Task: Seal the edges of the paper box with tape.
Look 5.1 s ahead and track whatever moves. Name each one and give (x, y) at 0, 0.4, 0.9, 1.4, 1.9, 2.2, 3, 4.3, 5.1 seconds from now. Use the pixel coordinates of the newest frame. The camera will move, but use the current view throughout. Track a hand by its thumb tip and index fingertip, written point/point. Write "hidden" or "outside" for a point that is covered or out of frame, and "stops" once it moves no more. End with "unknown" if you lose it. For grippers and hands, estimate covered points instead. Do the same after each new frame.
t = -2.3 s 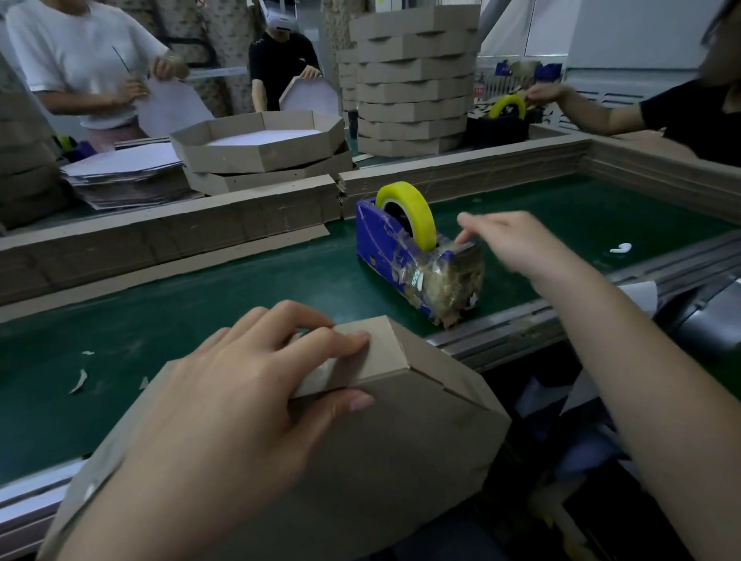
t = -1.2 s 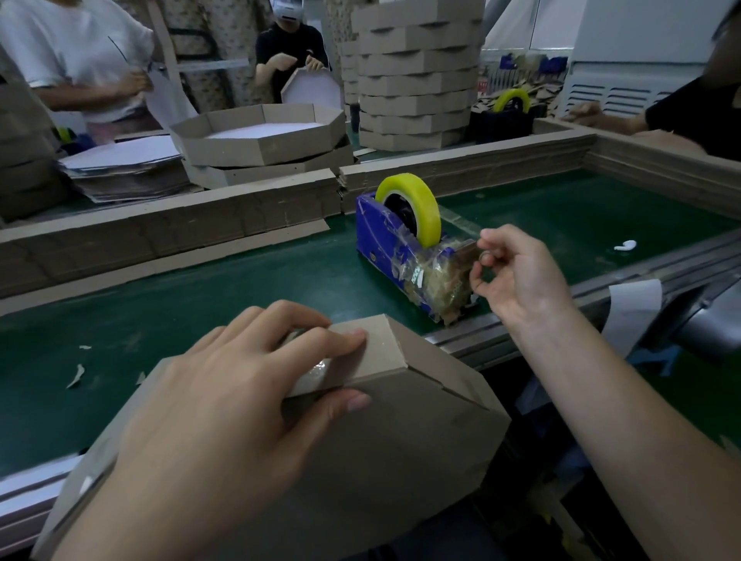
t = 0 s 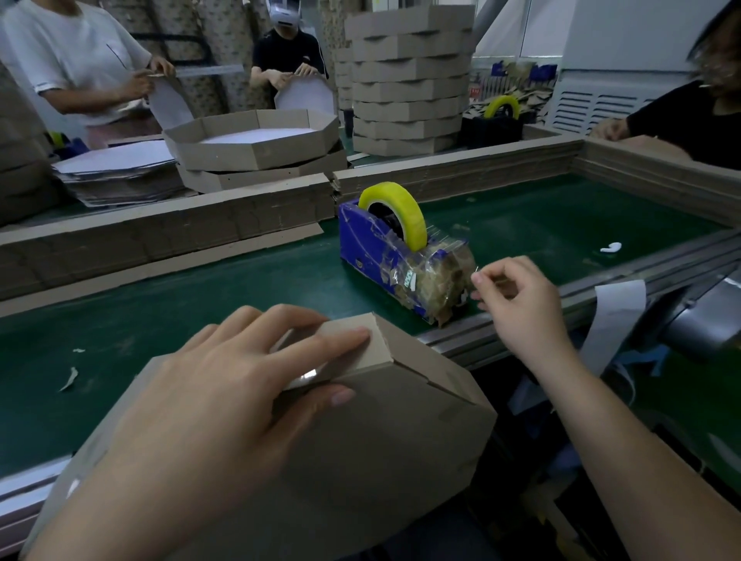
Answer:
octagonal cardboard box: (324, 460) (328, 465) (337, 447) (335, 450) (331, 454) (328, 453) (323, 453) (322, 460) (329, 454)
piece of clear tape: (474, 272) (480, 275) (385, 329) (381, 352) (379, 353) (386, 349) (372, 351) (370, 363) (372, 372)
left hand: (345, 383)/(362, 337) (389, 389)/(371, 365) (391, 379)/(359, 354) (382, 388)/(390, 330) (384, 395)/(397, 310) (365, 383)/(382, 362) (354, 376)/(366, 364) (358, 388)/(347, 379) (365, 402)/(362, 368)
right hand: (475, 276)/(475, 285) (490, 277)/(489, 285) (404, 322)/(414, 341) (397, 340)/(414, 355) (395, 343)/(413, 358) (393, 339)/(417, 363) (389, 359)/(458, 365) (367, 356)/(383, 351) (370, 372)/(362, 375)

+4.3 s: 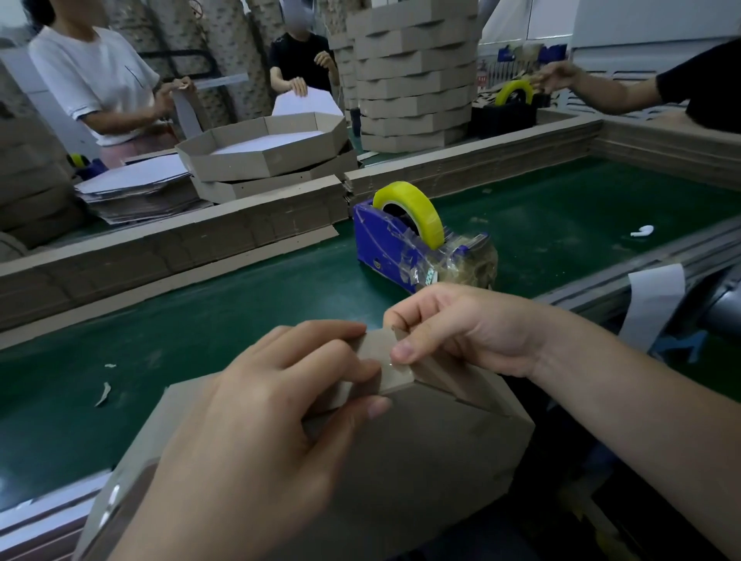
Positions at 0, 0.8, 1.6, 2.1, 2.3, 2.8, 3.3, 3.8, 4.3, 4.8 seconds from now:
octagonal cardboard box: (357, 474) (363, 468) (365, 462) (362, 457) (361, 454) (361, 455) (358, 456) (358, 460) (352, 467) (350, 467)
piece of clear tape: hidden hidden hidden (468, 220) (470, 223) (483, 237) (494, 271) (402, 279) (381, 339) (383, 337)
left hand: (389, 399)/(376, 388) (399, 414)/(392, 377) (397, 394)/(423, 360) (391, 390)/(417, 357) (389, 389)/(413, 353) (389, 386)/(413, 354) (394, 386)/(395, 363) (396, 392)/(371, 369) (390, 406)/(345, 377) (382, 396)/(388, 347)
right hand: (394, 363)/(412, 358) (399, 379)/(391, 382) (455, 236)/(460, 236) (484, 225)/(502, 229) (490, 229)/(509, 234) (507, 247)/(535, 251) (500, 269)/(504, 278) (419, 284)/(432, 287) (398, 332)/(409, 342) (385, 337)/(421, 348)

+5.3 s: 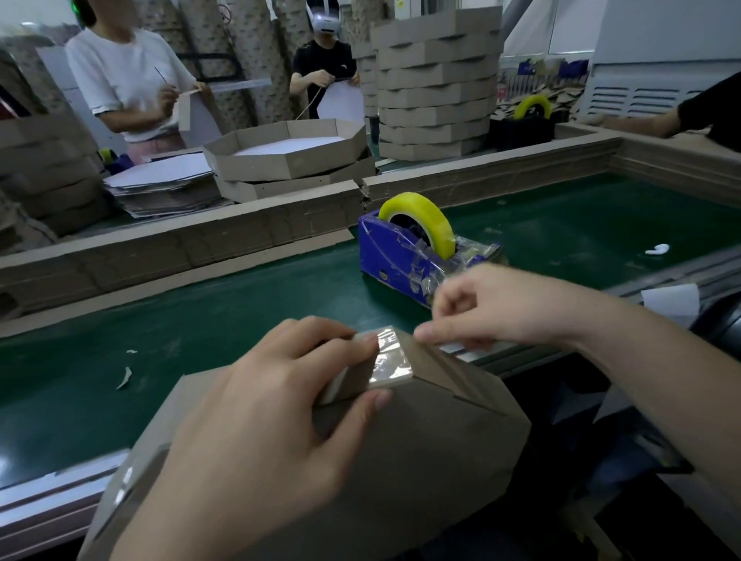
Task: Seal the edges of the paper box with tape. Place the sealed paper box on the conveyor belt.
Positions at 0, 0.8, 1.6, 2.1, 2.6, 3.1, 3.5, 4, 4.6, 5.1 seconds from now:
octagonal cardboard box: (357, 468) (291, 498) hidden (54, 16) (232, 92) (268, 120) (279, 121) (269, 126) stops
piece of clear tape: (398, 370) (302, 361) hidden hidden hidden hidden hidden hidden hidden hidden
piece of clear tape: (388, 341) (265, 313) hidden hidden hidden hidden hidden hidden hidden hidden
left hand: (387, 396)/(385, 364) (238, 527)/(212, 309) unknown
right hand: (406, 340)/(441, 347) (295, 428)/(224, 255) unknown

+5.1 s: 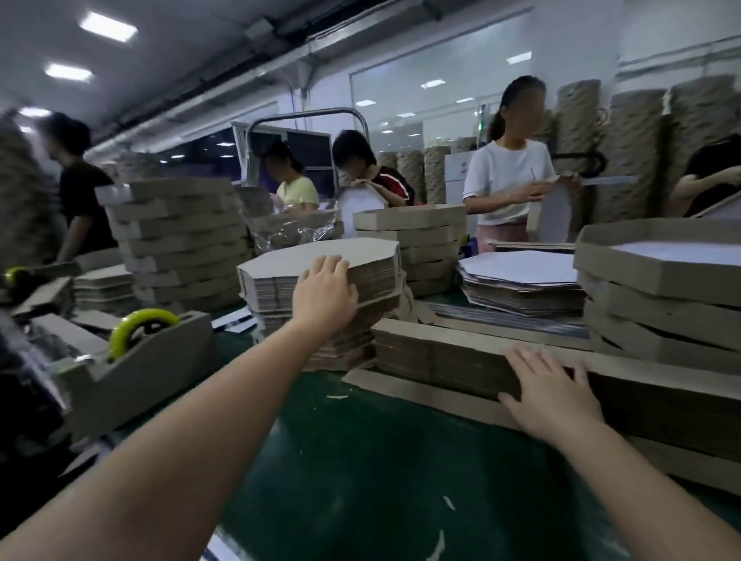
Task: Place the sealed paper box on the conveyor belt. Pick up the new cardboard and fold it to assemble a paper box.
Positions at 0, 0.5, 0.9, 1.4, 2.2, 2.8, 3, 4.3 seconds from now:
octagonal cardboard sheet: (322, 254) (316, 253) (315, 264) (342, 270) outside outside outside hidden
left hand: (353, 280)/(347, 257) (328, 277)/(323, 267) (327, 292)/(329, 290) (340, 305)/(374, 267) (388, 460)/(373, 387) outside outside outside
right hand: (498, 383)/(507, 340) (495, 381)/(503, 336) (498, 386)/(506, 337) (482, 343)/(489, 331) outside outside unknown

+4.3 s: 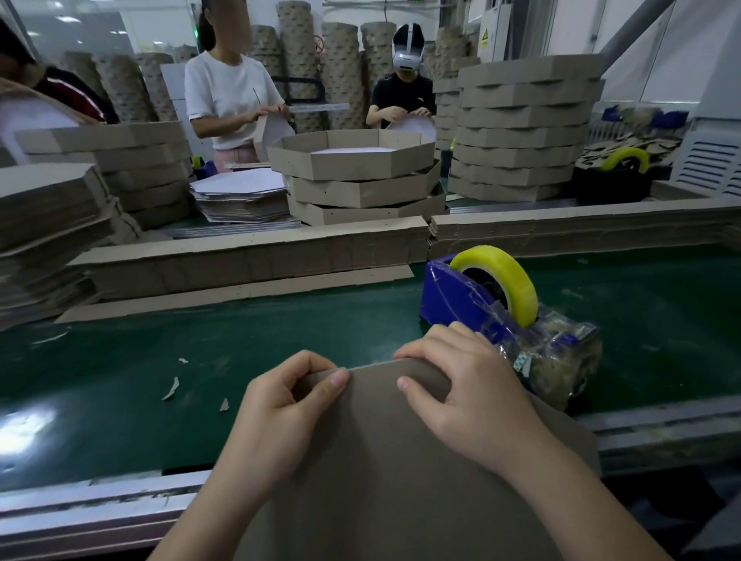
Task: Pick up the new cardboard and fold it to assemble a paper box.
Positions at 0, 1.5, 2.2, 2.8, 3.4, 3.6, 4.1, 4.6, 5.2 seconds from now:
octagonal cardboard sheet: (394, 497) (387, 456) (369, 528) (407, 493) (437, 514) (445, 511) outside outside outside
long creased cardboard strip: (255, 238) (288, 222) (476, 250) (533, 290) (550, 308) (591, 317) outside hidden hidden
left hand: (343, 372)/(342, 386) (249, 249)/(264, 224) (341, 253)/(368, 213) (307, 348)/(337, 288) (339, 338)/(367, 256) (360, 343)/(380, 281) (418, 342)/(473, 255) (381, 311)/(306, 217) (467, 421)/(426, 435)
right hand: (399, 377)/(395, 362) (390, 374)/(385, 368) (425, 254)/(381, 233) (712, 248)/(628, 246) (530, 312)/(515, 314) (553, 315)/(541, 336) (535, 393)/(587, 292) outside unknown

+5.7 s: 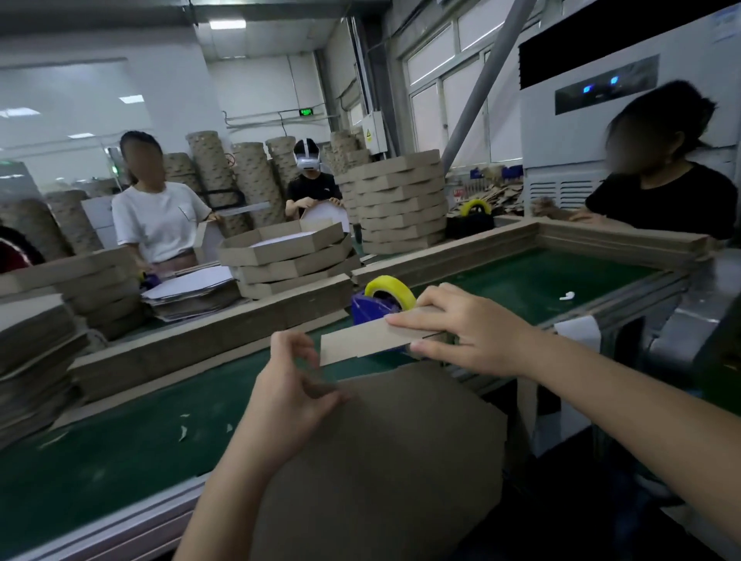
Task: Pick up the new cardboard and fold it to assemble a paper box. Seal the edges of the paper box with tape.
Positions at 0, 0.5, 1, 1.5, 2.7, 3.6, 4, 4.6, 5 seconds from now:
octagonal cardboard sheet: (376, 468) (356, 436) (361, 425) (358, 417) (371, 407) (376, 404) (378, 409) (373, 416) (369, 415)
long creased cardboard strip: (446, 322) (402, 346) (394, 354) (399, 358) (419, 359) stops
piece of clear tape: hidden hidden hidden hidden hidden (447, 320) (464, 330) (375, 378) (372, 379)
left hand: (349, 396)/(318, 353) (344, 404)/(296, 317) (345, 403)/(337, 353) (350, 378)/(359, 361) (363, 376)/(373, 364) (364, 375)/(373, 363) (369, 379)/(371, 377) (361, 384)/(368, 378) (361, 385)/(363, 378)
right hand: (410, 338)/(385, 311) (378, 364)/(352, 341) (378, 380)/(349, 345) (377, 373)/(352, 341) (424, 298)/(427, 303) (461, 320)/(473, 325) (465, 330)/(472, 339) (371, 381)/(370, 397) (378, 380)/(370, 409)

